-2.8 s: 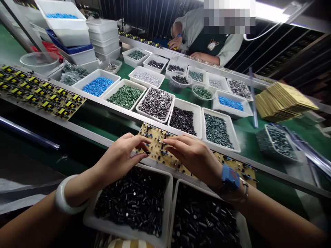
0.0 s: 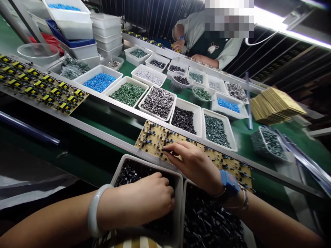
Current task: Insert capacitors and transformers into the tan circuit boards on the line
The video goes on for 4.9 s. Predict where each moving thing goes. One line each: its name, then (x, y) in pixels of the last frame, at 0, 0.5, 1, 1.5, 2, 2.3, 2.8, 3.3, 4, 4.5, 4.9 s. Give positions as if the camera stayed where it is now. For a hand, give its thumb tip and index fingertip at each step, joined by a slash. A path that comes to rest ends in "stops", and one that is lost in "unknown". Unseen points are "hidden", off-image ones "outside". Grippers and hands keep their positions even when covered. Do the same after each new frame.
black cylindrical capacitor: hidden hidden (165, 159) (179, 154) hidden hidden hidden hidden hidden hidden hidden
black cylindrical capacitor: hidden hidden hidden hidden hidden hidden (201, 173) (187, 161) (183, 160) hidden hidden
black cylindrical capacitor: hidden hidden hidden hidden hidden hidden hidden hidden hidden (177, 165) (180, 147)
left hand: (165, 207)/(162, 208) (162, 197)/(160, 198) (162, 158)/(172, 153) (181, 154)/(181, 156) (174, 150)/(176, 156) (176, 151)/(176, 156) (181, 165)/(185, 166) (159, 210)/(158, 211) (168, 215)/(165, 214) (179, 165)/(179, 165) (179, 147)/(182, 146)
right hand: (167, 153)/(164, 150) (165, 152)/(164, 153) (198, 219)/(193, 208) (195, 222)/(191, 218) (201, 212)/(197, 212) (205, 207)/(196, 204) (204, 177)/(196, 170) (193, 165)/(186, 162) (193, 165)/(182, 164) (189, 214)/(194, 207) (195, 211)/(195, 219)

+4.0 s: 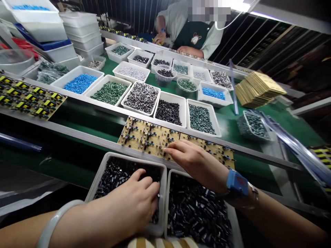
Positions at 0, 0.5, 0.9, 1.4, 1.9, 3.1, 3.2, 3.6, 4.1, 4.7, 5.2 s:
black cylindrical capacitor: hidden (156, 155) (162, 138) (163, 136) hidden hidden hidden hidden hidden hidden hidden
black cylindrical capacitor: hidden hidden hidden hidden hidden hidden hidden (155, 141) (167, 131) (167, 126) hidden
left hand: (153, 204)/(150, 203) (157, 155)/(158, 155) (161, 138)/(164, 137) (161, 133)/(163, 137) (166, 135)/(160, 136) (150, 205)/(152, 204) (150, 196)/(153, 199) (149, 144)/(161, 143) (167, 132)/(169, 132) (163, 124)/(166, 127) (168, 129)/(171, 131)
right hand: (175, 154)/(165, 154) (175, 201)/(179, 193) (181, 198)/(181, 204) (182, 192)/(172, 188) (186, 186)/(176, 179) (171, 142)/(167, 144) (171, 142)/(166, 143) (177, 196)/(180, 188) (175, 207)/(178, 209) (173, 207)/(175, 207) (192, 174)/(185, 165)

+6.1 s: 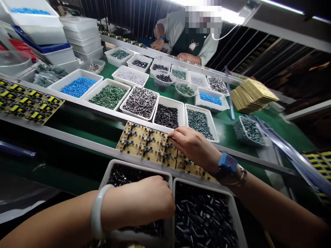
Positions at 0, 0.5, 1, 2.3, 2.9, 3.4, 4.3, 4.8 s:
black cylindrical capacitor: hidden hidden (171, 153) (183, 138) hidden hidden hidden hidden
black cylindrical capacitor: hidden hidden hidden hidden (209, 176) (197, 151) (192, 145) hidden
black cylindrical capacitor: hidden hidden hidden hidden hidden hidden (186, 186) (178, 158)
left hand: (162, 205)/(158, 213) (175, 203)/(173, 207) (172, 155)/(173, 154) (183, 135)/(181, 140) (188, 140)/(189, 141) (162, 212)/(162, 213) (174, 183)/(184, 188) (175, 157)/(182, 149)
right hand: (170, 139)/(170, 138) (175, 139)/(173, 141) (186, 158)/(189, 157) (206, 206)/(199, 203) (210, 180)/(201, 170) (199, 155)/(195, 151) (196, 145)/(191, 146) (199, 163)/(197, 163)

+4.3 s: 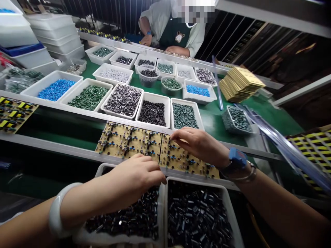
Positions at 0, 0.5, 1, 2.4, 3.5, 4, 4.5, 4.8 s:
black cylindrical capacitor: (164, 182) (156, 154) (163, 144) hidden hidden hidden hidden hidden
black cylindrical capacitor: hidden hidden hidden hidden (153, 164) (159, 156) (165, 152) (165, 152)
left hand: (153, 180)/(163, 184) (154, 154)/(159, 144) (163, 144)/(165, 144) (139, 208)/(138, 212) (151, 166)/(156, 165) (159, 155)/(160, 156) (167, 153)/(163, 152) (167, 152)/(163, 152)
right hand: (176, 140)/(172, 140) (178, 157)/(176, 157) (174, 218)/(180, 217) (176, 159)/(172, 153) (172, 158)/(175, 157) (175, 230)/(180, 220) unknown

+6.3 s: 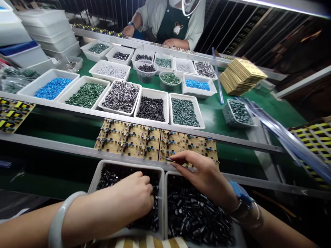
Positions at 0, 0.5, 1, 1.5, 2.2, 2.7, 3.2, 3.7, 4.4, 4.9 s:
black cylindrical capacitor: hidden hidden (152, 171) (175, 160) (184, 154) (184, 154) (184, 153) hidden hidden hidden
black cylindrical capacitor: hidden hidden hidden hidden hidden hidden hidden (192, 187) (195, 163) (191, 160)
left hand: (148, 205)/(144, 203) (143, 203)/(140, 208) (150, 172)/(158, 169) (174, 160)/(176, 162) (188, 153)/(180, 154) (189, 154)/(180, 154) (189, 153)/(182, 155) (190, 157)/(183, 156) (141, 200)/(141, 202) (140, 199)/(142, 200)
right hand: (174, 164)/(171, 160) (173, 159)/(168, 156) (180, 158)/(170, 158) (175, 216)/(179, 209) (186, 209)/(185, 205) (187, 205)/(185, 203) (188, 204)/(186, 203) (196, 192)/(188, 184) (199, 167)/(197, 163) (196, 164)/(189, 160)

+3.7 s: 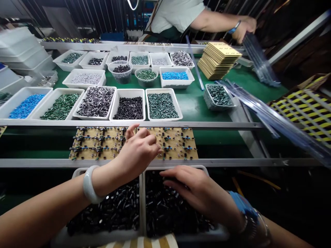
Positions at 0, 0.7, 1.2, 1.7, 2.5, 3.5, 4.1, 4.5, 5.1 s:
black cylindrical capacitor: (163, 178) (167, 154) (164, 152) hidden hidden hidden hidden hidden hidden
black cylindrical capacitor: hidden hidden hidden (138, 174) (157, 136) hidden hidden hidden hidden
black cylindrical capacitor: hidden hidden hidden hidden hidden (169, 153) (163, 141) (162, 140) hidden
left hand: (162, 149)/(158, 149) (127, 199)/(126, 202) (124, 198)/(126, 200) (128, 177)/(143, 179) (156, 136)/(157, 137) (157, 137)/(165, 137) (124, 198)/(123, 205) (125, 183)/(132, 189) (143, 150)/(149, 148)
right hand: (167, 182)/(161, 176) (171, 157)/(168, 154) (169, 154)/(163, 152) (167, 172)/(165, 169) (154, 195)/(156, 194) (172, 156)/(166, 150) (168, 143)/(163, 142) (168, 142)/(159, 140) (166, 140)/(160, 139)

